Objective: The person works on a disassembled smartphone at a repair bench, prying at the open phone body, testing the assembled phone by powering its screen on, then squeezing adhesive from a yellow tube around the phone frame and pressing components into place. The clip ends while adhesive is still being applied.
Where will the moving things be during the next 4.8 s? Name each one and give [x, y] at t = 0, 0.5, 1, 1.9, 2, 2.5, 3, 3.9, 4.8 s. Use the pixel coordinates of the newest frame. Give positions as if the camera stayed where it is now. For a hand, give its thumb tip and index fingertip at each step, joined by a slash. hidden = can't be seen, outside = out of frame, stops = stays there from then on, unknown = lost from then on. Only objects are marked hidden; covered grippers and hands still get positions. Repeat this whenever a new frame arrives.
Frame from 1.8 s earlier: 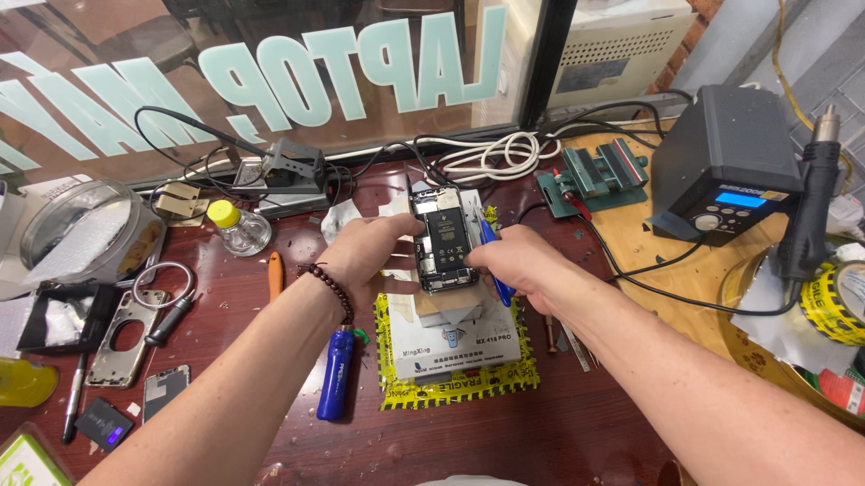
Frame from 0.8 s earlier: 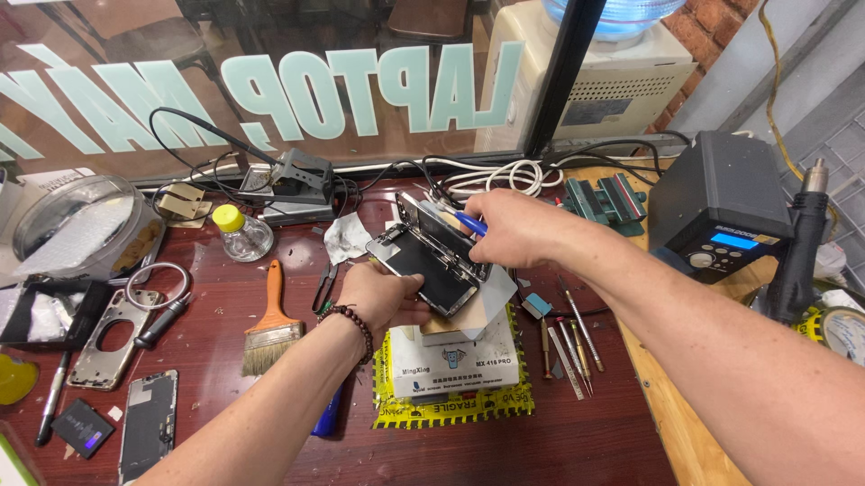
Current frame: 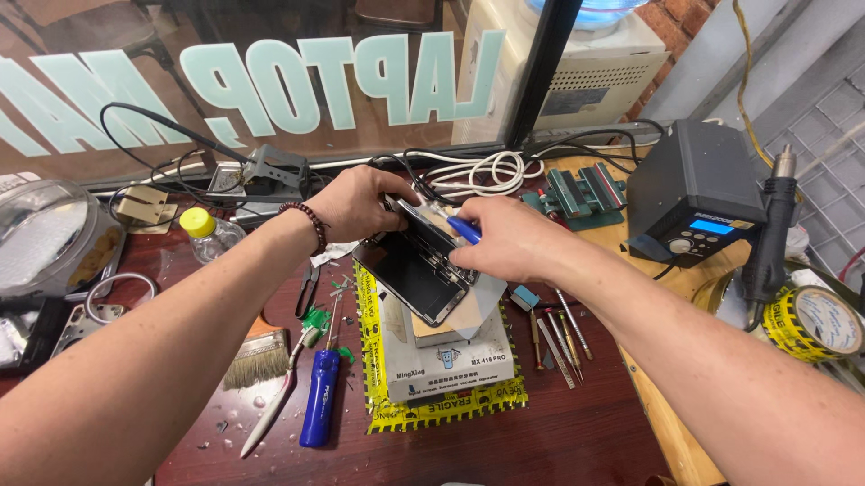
disassembled smartphone: [420, 262] [418, 261] [409, 262] [406, 259] [405, 260] [404, 264] [402, 265] stops
blue-handled cutting pliers: [459, 227] [506, 300] [495, 291] [495, 275] [494, 273] [492, 295] [456, 329] [440, 315] [441, 311]
left hand: [399, 229]/[414, 203] [396, 229]/[409, 215] [389, 232]/[402, 215] [382, 234]/[386, 227] [379, 237]/[382, 231] [382, 246]/[378, 245] stops
right hand: [457, 260]/[466, 236] [453, 322]/[505, 318] [445, 307]/[489, 302] [451, 297]/[488, 289] [452, 295]/[488, 284] [475, 324]/[492, 314] [440, 356]/[481, 336] [427, 343]/[462, 341] [430, 342]/[457, 337]

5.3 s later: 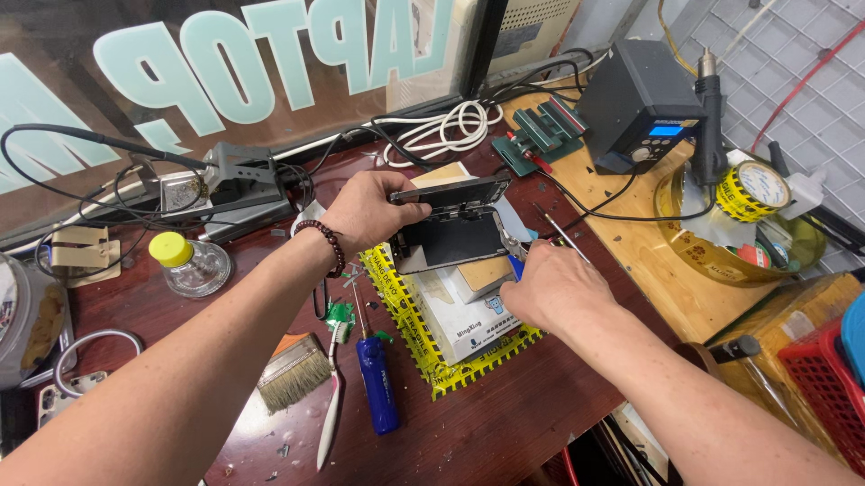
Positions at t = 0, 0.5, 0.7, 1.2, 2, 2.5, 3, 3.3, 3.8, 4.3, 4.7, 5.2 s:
blue-handled cutting pliers: [515, 255] [517, 254] [518, 253] [512, 243] [510, 247] [511, 252] [508, 252] [504, 250] [501, 247] [498, 246] [550, 245] [590, 294]
right hand: [511, 289]/[539, 281] [510, 283]/[538, 276] [512, 282]/[540, 276] [527, 272]/[540, 260] [515, 270]/[539, 255] [514, 272]/[542, 258] [522, 284]/[539, 258] [524, 283]/[539, 257] [523, 284]/[537, 261] [522, 282]/[538, 257] [555, 270]/[575, 257] [574, 301]/[605, 294]

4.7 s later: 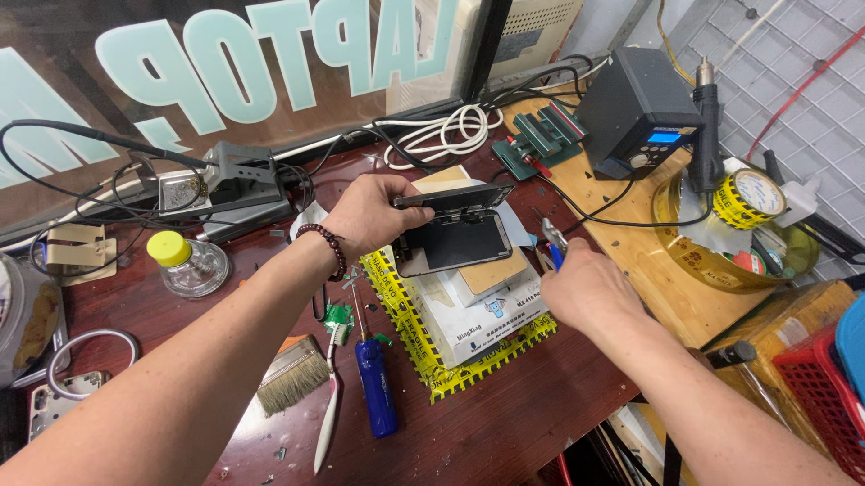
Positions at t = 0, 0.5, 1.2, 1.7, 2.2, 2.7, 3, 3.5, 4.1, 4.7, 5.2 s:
disassembled smartphone: [451, 228] [453, 224] [453, 223] [454, 220] [454, 222] [454, 221] [453, 222] [454, 221] [455, 224] [450, 187] [441, 179]
blue-handled cutting pliers: [556, 248] [588, 300] [586, 321] stops
left hand: [430, 216]/[419, 216] [435, 205]/[422, 210] [436, 203]/[420, 206] [436, 201]/[419, 204] [435, 203]/[421, 208] [436, 202]/[421, 206] [436, 203]/[421, 208] [435, 204]/[424, 205] [438, 199]/[433, 205] [421, 148]/[435, 180] [411, 181]/[416, 171]
right hand: [556, 274]/[576, 261] [574, 306]/[604, 298] [507, 236]/[511, 237] [514, 234]/[509, 228] [509, 229]/[515, 231] [512, 234]/[513, 229] [511, 233]/[516, 229] [569, 215]/[563, 211] [497, 264]/[501, 230] [507, 207]/[513, 197] [482, 156]/[488, 141]

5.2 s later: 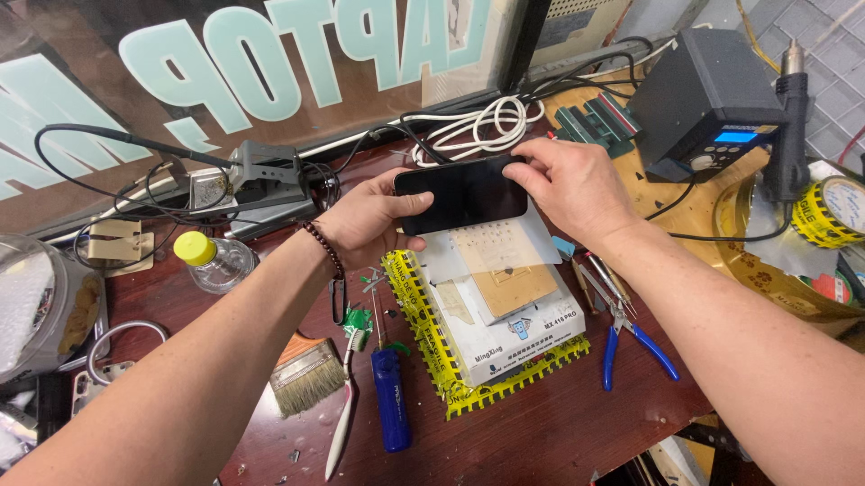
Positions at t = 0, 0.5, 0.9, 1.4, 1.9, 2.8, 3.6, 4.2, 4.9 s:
disassembled smartphone: [461, 194] [469, 182] [482, 178] [492, 230] [469, 240] [437, 255] [424, 228] [426, 225] [465, 250]
left hand: [428, 196]/[435, 184] [424, 165]/[439, 170] [367, 105]/[469, 127] [397, 140]/[471, 143] [386, 144]/[461, 148] [429, 223]/[456, 188] [399, 196]/[433, 167] [390, 173]/[412, 169] [384, 175]/[413, 149]
right hand: [508, 170]/[516, 153] [517, 179]/[537, 128] [501, 235]/[513, 157] [532, 338]/[503, 229] [507, 363]/[469, 240] [473, 379]/[432, 254] [492, 268]/[458, 232] [494, 254]/[480, 244] [497, 232]/[495, 228]

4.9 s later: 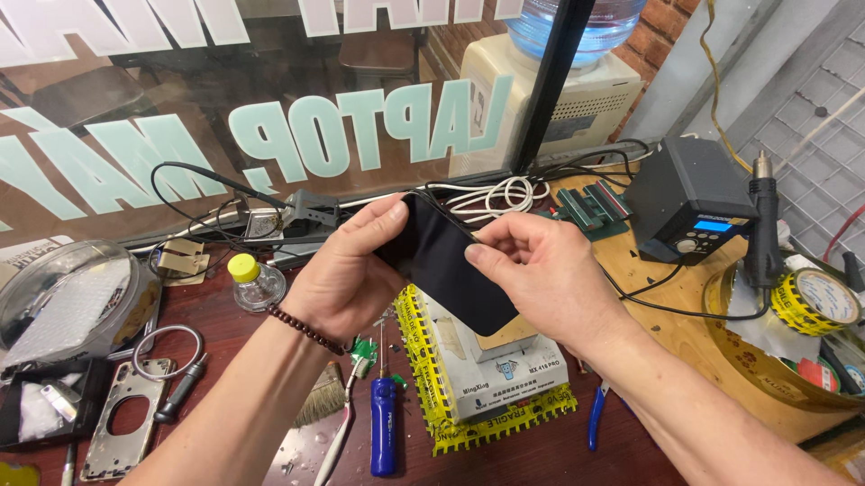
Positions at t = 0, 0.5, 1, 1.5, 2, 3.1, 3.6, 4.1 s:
disassembled smartphone: [446, 263] [441, 265] [445, 271] [482, 285] [497, 267] [467, 229] [462, 234] [460, 233]
left hand: [397, 206]/[418, 194] [398, 215]/[408, 202] [401, 208]/[415, 194] [441, 233]/[459, 231] [470, 256]/[492, 256] [463, 265]/[468, 261] [465, 279]/[467, 268] [472, 282]/[472, 264]
right hand: [469, 253]/[470, 253] [457, 251]/[460, 244] [461, 255]/[456, 223] [498, 213]/[487, 187] [516, 182]/[504, 190] [497, 241]/[490, 272] [491, 269]/[490, 282] [499, 269]/[493, 285]

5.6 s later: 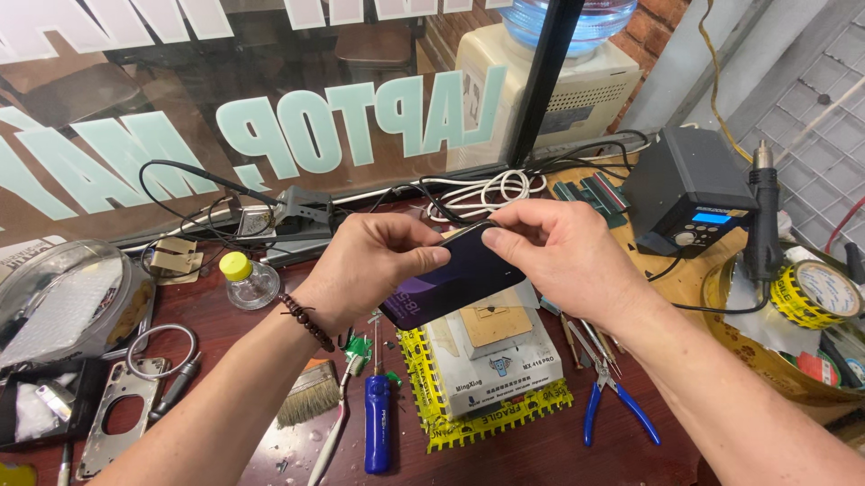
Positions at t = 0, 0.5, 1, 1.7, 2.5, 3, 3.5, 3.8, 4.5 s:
disassembled smartphone: [453, 275] [453, 274] [464, 278] [479, 265] [467, 278] [467, 258] [468, 282] [470, 271] [512, 259]
left hand: [444, 258]/[443, 254] [448, 223]/[456, 211] [441, 208]/[450, 209] [438, 210]/[447, 196] [453, 237]/[458, 231] [422, 223]/[431, 215] [447, 270]/[459, 264] [445, 264]/[464, 265] [491, 261]/[475, 231]
right hand: [494, 241]/[497, 240] [480, 237]/[471, 225] [492, 228]/[488, 212] [491, 236]/[481, 229] [485, 260]/[478, 242] [502, 250]/[502, 226] [523, 234]/[524, 210] [523, 239]/[521, 245] [536, 248]/[506, 251]

